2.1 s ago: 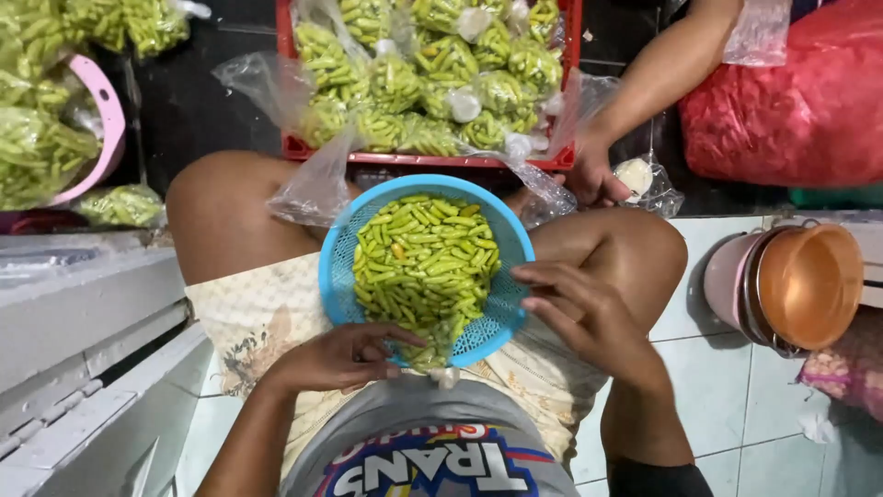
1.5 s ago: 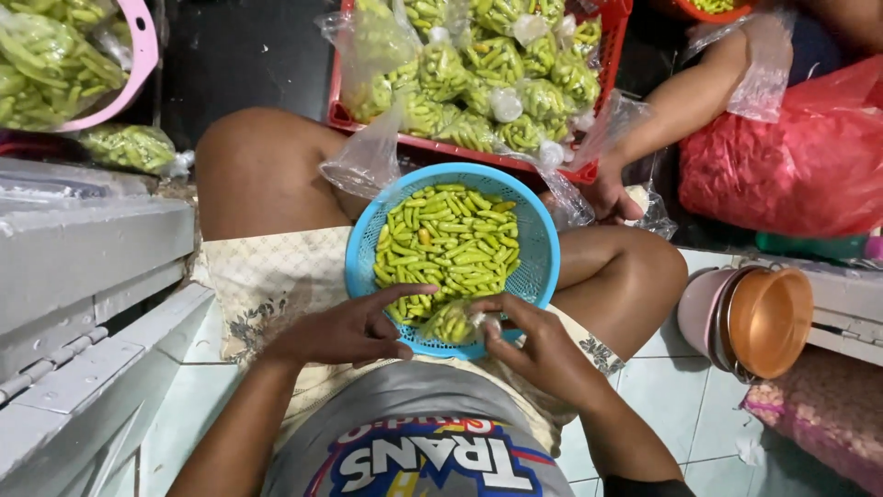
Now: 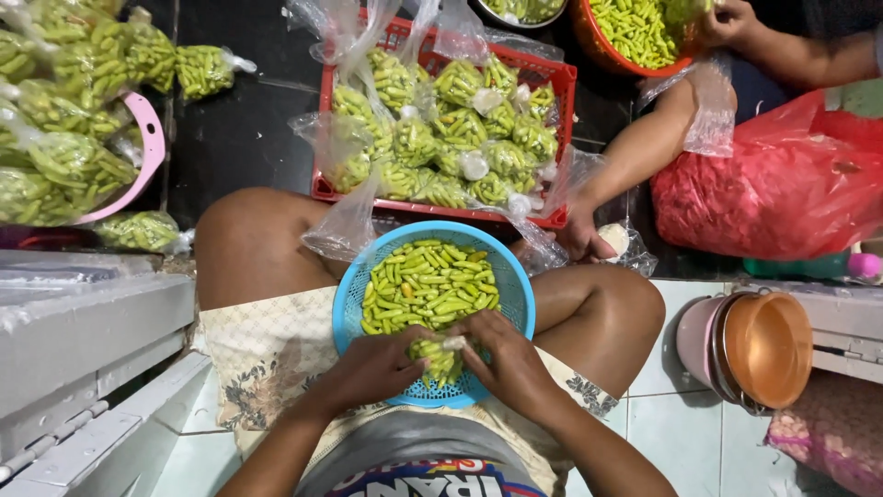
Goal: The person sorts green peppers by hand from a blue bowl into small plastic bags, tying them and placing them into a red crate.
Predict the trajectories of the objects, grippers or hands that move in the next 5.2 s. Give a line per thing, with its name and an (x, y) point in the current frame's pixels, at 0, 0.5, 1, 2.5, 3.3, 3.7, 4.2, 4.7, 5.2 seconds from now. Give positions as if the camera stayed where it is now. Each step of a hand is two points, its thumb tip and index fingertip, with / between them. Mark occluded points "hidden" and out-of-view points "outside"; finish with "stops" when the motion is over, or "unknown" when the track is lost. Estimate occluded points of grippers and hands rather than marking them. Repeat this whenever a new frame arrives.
small clear bag of green peppers: (436, 358) (437, 357) (439, 375) (446, 383) (425, 350) (424, 365) (466, 355) (559, 171) (387, 100)
left hand: (420, 366)/(427, 343) (422, 366)/(429, 339) (416, 381)/(431, 360) (426, 388)/(396, 405) (420, 389)/(435, 346) (429, 393)/(439, 376) (448, 386)/(461, 371) (448, 389)/(460, 325) (422, 378)/(444, 347)
right hand: (463, 351)/(455, 333) (468, 352)/(459, 343) (477, 398)/(468, 373) (466, 367)/(462, 353) (445, 373)/(444, 338) (460, 374)/(454, 365) (584, 344)/(571, 333) (709, 172)/(688, 159) (458, 103)/(460, 76)

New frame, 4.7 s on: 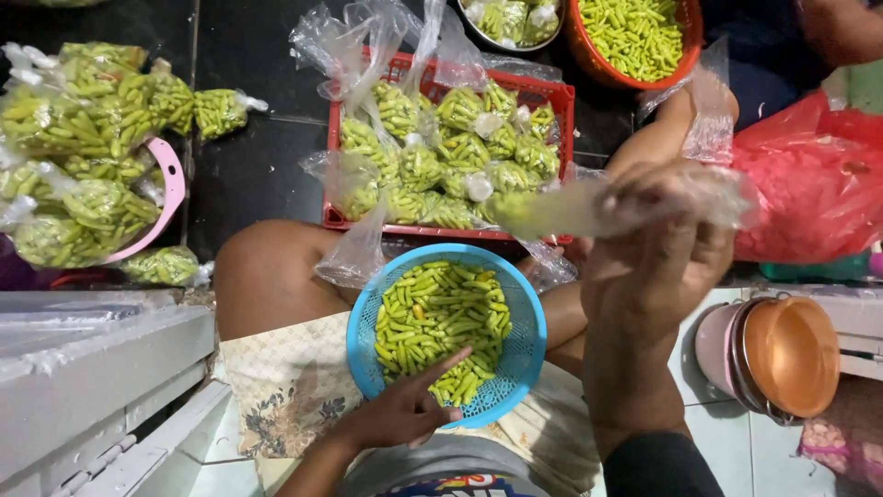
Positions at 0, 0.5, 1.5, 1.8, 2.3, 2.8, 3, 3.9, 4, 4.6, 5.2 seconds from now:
small clear bag of green peppers: (545, 211) (387, 141) stops
small clear bag of green peppers: hidden hidden (539, 129) (468, 357) (442, 392) (440, 382) (449, 394) (427, 391) (418, 395) (428, 385) (415, 393)
left hand: (458, 415)/(468, 349) (434, 404)/(454, 371) (436, 408)/(456, 379) (435, 408)/(444, 363) (439, 410)/(445, 389) (442, 404)/(454, 388) (437, 403)/(439, 414) (414, 423)/(433, 405) (397, 422)/(410, 410) (407, 441)/(423, 429) (426, 477)/(443, 470)
right hand: (683, 210)/(664, 197) (455, 137)/(456, 111) (559, 141)/(560, 122) (520, 348)/(492, 327) (468, 399)/(455, 391) (457, 401)/(440, 363) (488, 432)/(458, 380) (460, 432)/(445, 426) (467, 439)/(449, 435) (453, 453)/(450, 452) (432, 438)/(436, 416)

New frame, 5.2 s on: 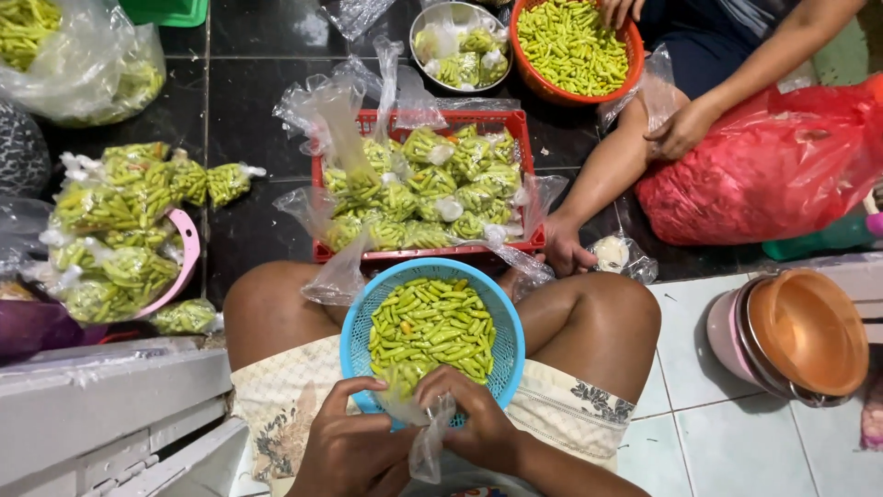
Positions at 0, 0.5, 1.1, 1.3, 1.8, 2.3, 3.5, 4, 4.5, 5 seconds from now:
small clear bag of green peppers: (411, 396) (422, 429) (410, 425) (413, 431) (415, 427) (409, 435) (360, 176) stops
small clear bag of green peppers: (424, 145) (424, 145) (424, 145) (424, 145) (424, 145) (424, 145) (424, 145) (424, 163) (447, 390) (433, 372)
left hand: (412, 456)/(426, 448) (409, 448)/(426, 439) (403, 454)/(422, 424) (411, 452)/(408, 463) (407, 451)/(425, 422) (398, 444)/(403, 438) (439, 438)/(457, 418) (426, 426)/(444, 404) (442, 418)/(443, 374) (423, 422)/(436, 395)
right hand: (428, 434)/(427, 409) (437, 460)/(417, 433) (437, 444)/(429, 426) (438, 467)/(427, 440) (442, 431)/(437, 421) (450, 475)/(459, 459) (453, 164)/(449, 148) (440, 175)/(439, 155) (473, 396)/(443, 377) (463, 420)/(438, 379)

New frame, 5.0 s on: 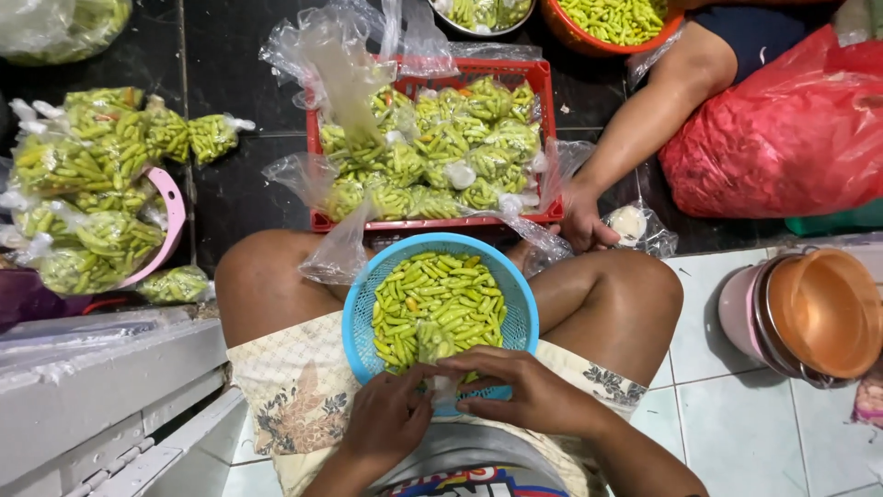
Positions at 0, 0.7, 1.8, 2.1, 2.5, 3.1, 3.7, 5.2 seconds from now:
small clear bag of green peppers: (436, 356) (426, 354) (434, 362) (443, 364) (447, 359) (462, 369) (460, 363) (484, 400)
left hand: (426, 402)/(439, 375) (419, 381)/(436, 368) (424, 394)/(441, 377) (439, 393)/(454, 374) (442, 386)/(455, 368) (453, 377)/(456, 365) (458, 367)/(457, 357) (464, 405)/(465, 405)
right hand: (468, 410)/(442, 367) (558, 249)/(573, 254) (780, 66)/outside (508, 328)/(490, 276) (477, 394)/(469, 371) (480, 359)/(466, 346) (474, 355)/(469, 345) (532, 356)/(528, 347)

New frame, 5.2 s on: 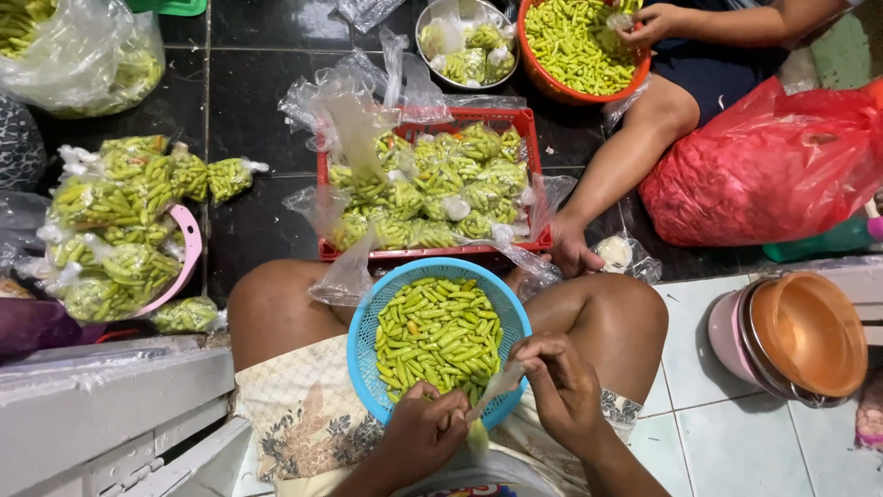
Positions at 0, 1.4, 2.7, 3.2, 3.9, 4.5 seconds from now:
small clear bag of green peppers: (481, 411) (420, 146) (422, 159) stops
small clear bag of green peppers: hidden hidden (477, 217) (482, 212) (439, 415) (419, 389)
left hand: (463, 420)/(463, 421) (426, 414)/(421, 351) (441, 420)/(450, 357) (433, 408)/(429, 346) (459, 424)/(467, 396) (456, 429)/(464, 433)
right hand: (524, 364)/(520, 356) (428, 103)/(419, 75) (483, 177)/(483, 156) (498, 206)/(500, 200) (457, 419)/(441, 412) (475, 433)/(451, 401)

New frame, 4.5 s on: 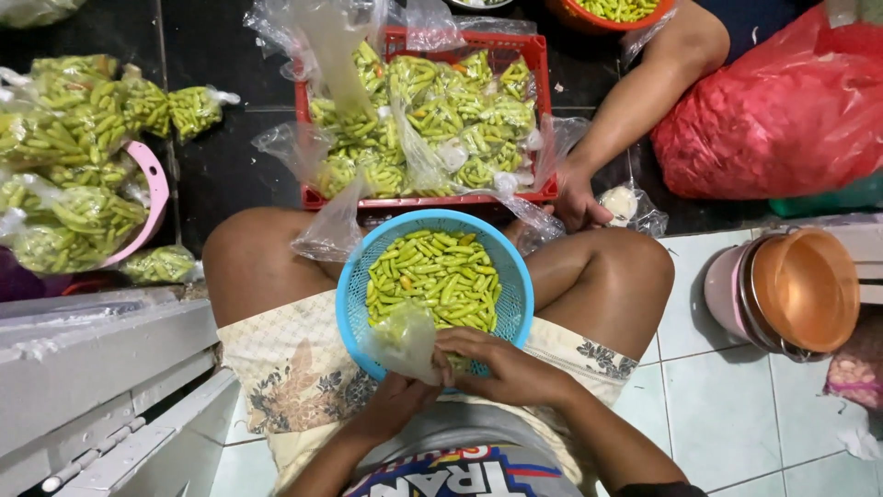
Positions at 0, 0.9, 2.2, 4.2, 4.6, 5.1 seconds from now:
small clear bag of green peppers: (402, 335) (527, 333) (471, 316) (344, 98) stops
left hand: (439, 376)/(447, 380) (428, 390)/(437, 358) (378, 367)/(383, 378) (399, 349)/(402, 299) (390, 337)/(403, 301) (406, 345)/(422, 314)
right hand: (459, 382)/(435, 350) (556, 323)/(551, 298) (512, 330)/(505, 314) outside (451, 66)/(439, 36) (425, 71)/(417, 68)

